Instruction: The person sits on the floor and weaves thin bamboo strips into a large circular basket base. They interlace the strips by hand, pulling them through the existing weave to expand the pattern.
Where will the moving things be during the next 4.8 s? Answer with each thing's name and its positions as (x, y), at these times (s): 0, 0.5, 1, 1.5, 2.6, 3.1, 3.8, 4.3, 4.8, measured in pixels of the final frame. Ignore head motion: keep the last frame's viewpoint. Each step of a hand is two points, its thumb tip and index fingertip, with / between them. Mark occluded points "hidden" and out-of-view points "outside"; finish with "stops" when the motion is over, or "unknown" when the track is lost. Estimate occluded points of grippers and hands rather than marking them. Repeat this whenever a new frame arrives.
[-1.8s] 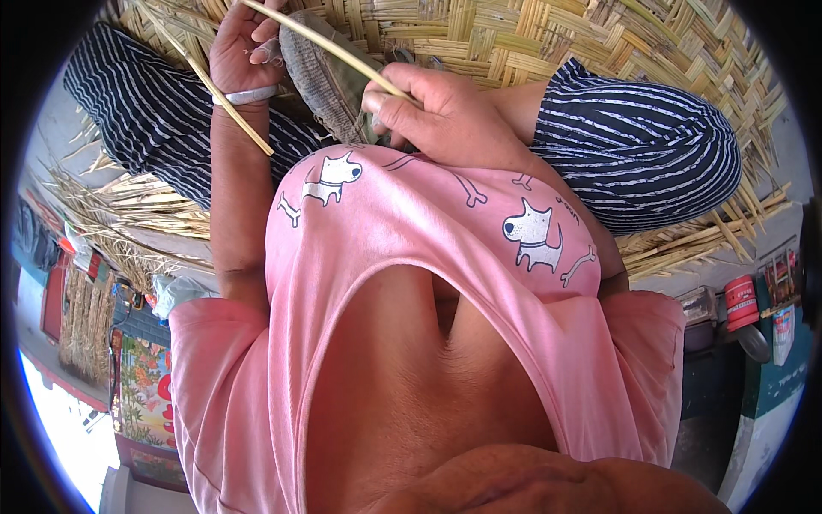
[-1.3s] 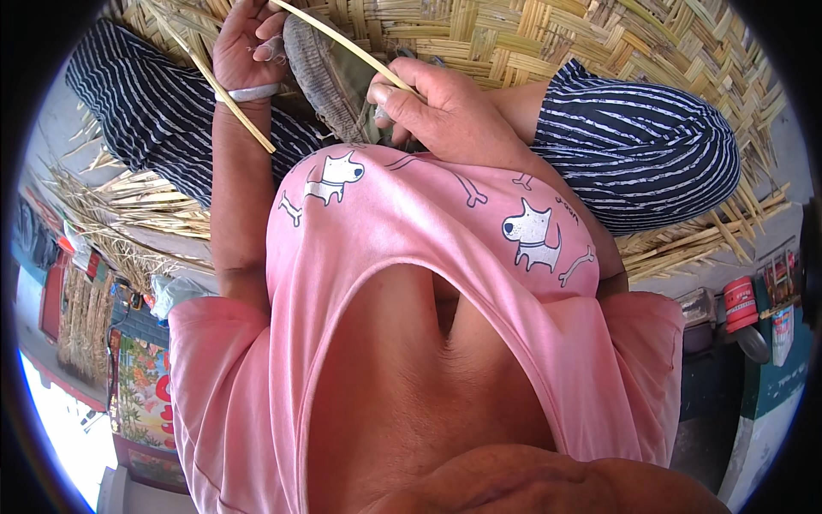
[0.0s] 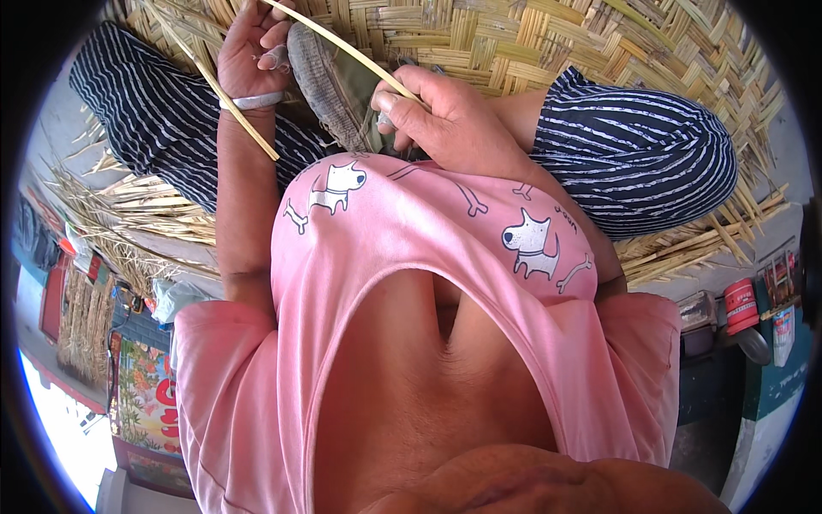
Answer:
left hand: outside/(274, 6) outside/(275, 6) outside outside/(281, 5) (239, 14)/outside stops

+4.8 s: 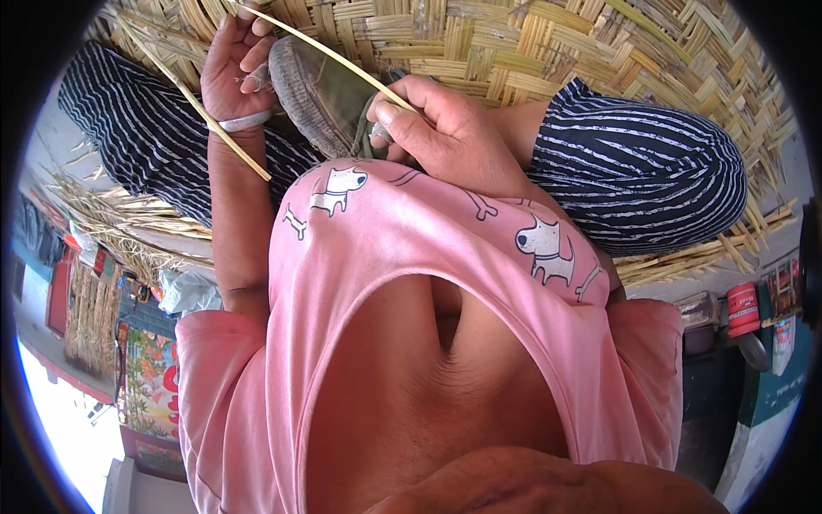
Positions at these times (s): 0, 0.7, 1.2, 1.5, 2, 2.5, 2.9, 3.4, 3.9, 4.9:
thin bamboo strip: (322, 49) (328, 48) (324, 9) outside outside outside outside outside (273, 36) hidden
thin bamboo strip: (189, 96) (191, 92) (197, 76) (195, 41) (231, 22) (226, 1) outside (242, 8) (269, 40) hidden
left hand: (219, 30)/(253, 10) (222, 28)/(255, 9) (237, 12)/outside outside (247, 27)/(278, 17) (254, 20)/(271, 14) (257, 11)/outside (266, 19)/(287, 1) (309, 62)/(324, 44) unknown
right hand: (378, 112)/(374, 120) (380, 109)/(376, 119) (395, 78)/(384, 84) (447, 30)/(423, 46) (428, 31)/(414, 39) (428, 38)/(415, 38) (348, 67)/(339, 62) (334, 102)/(332, 101) (347, 124)/(349, 130) unknown

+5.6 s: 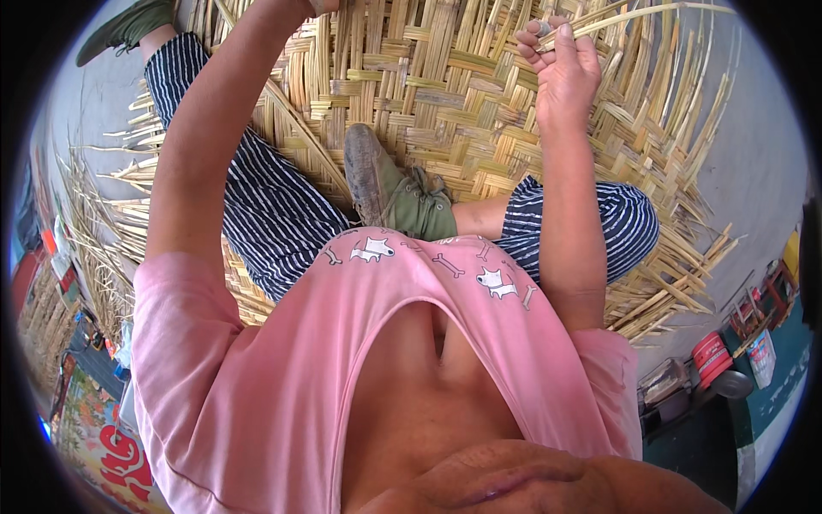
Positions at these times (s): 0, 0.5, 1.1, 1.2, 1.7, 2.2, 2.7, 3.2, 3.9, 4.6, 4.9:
thin bamboo strip: (636, 14) (614, 19) (591, 19) (580, 21) (568, 31) (568, 27) (523, 17) (498, 15) (500, 34) stops
thin bamboo strip: (597, 17) (583, 20) (570, 19) (561, 20) (560, 28) (559, 23) (519, 12) outside outside outside outside
right hand: (565, 31)/(550, 23) (559, 34)/(543, 26) (548, 34)/(533, 28) (542, 33)/(527, 27) (552, 33)/(537, 28) (543, 30)/(529, 26) (513, 40)/(508, 33) (503, 36)/(500, 33) (502, 41)/(499, 35) (503, 45)/(504, 39) (500, 42)/(503, 41)

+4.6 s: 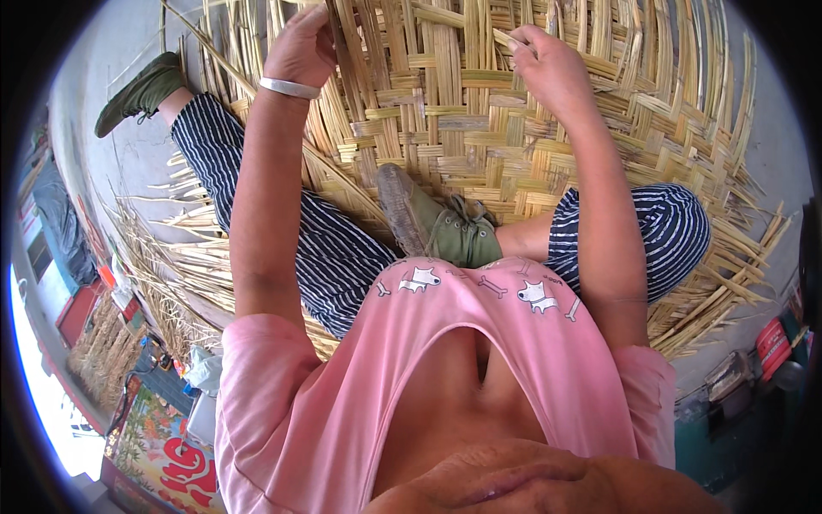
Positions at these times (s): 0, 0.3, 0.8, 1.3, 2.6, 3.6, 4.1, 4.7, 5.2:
thin bamboo strip: (430, 14) (440, 7) (439, 8) (437, 11) hidden outside (277, 5) (284, 11) outside
left hand: (322, 5)/(342, 2) outside outside outside outside outside (312, 14)/(318, 6) (320, 10)/(338, 2) (323, 8)/(340, 1)
right hand: (513, 49)/(513, 40) (509, 45)/(512, 42) (502, 45)/(499, 44) (504, 50)/(504, 41) (506, 54)/(507, 62) stops

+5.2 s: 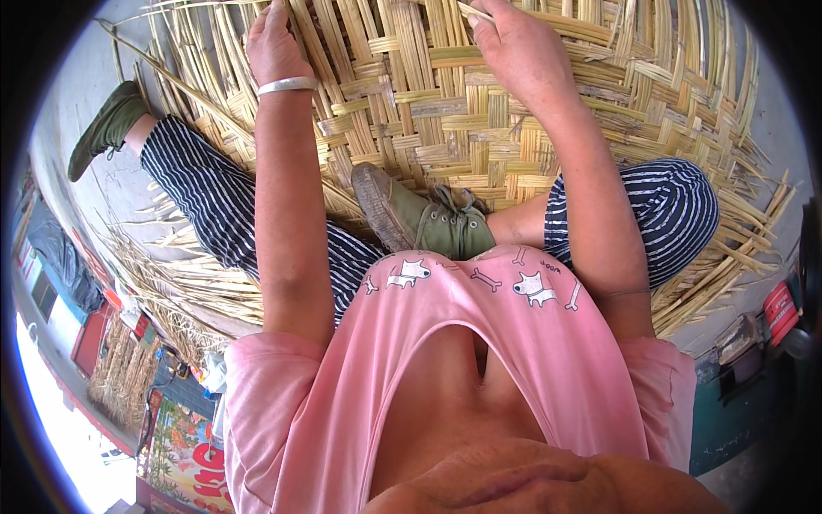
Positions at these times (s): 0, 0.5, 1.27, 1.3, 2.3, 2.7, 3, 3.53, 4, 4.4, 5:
left hand: (273, 3)/outside (276, 2)/outside (274, 7)/outside (273, 7)/outside (273, 3)/outside (271, 4)/outside (270, 4)/outside (273, 4)/outside (265, 14)/(278, 3) stops

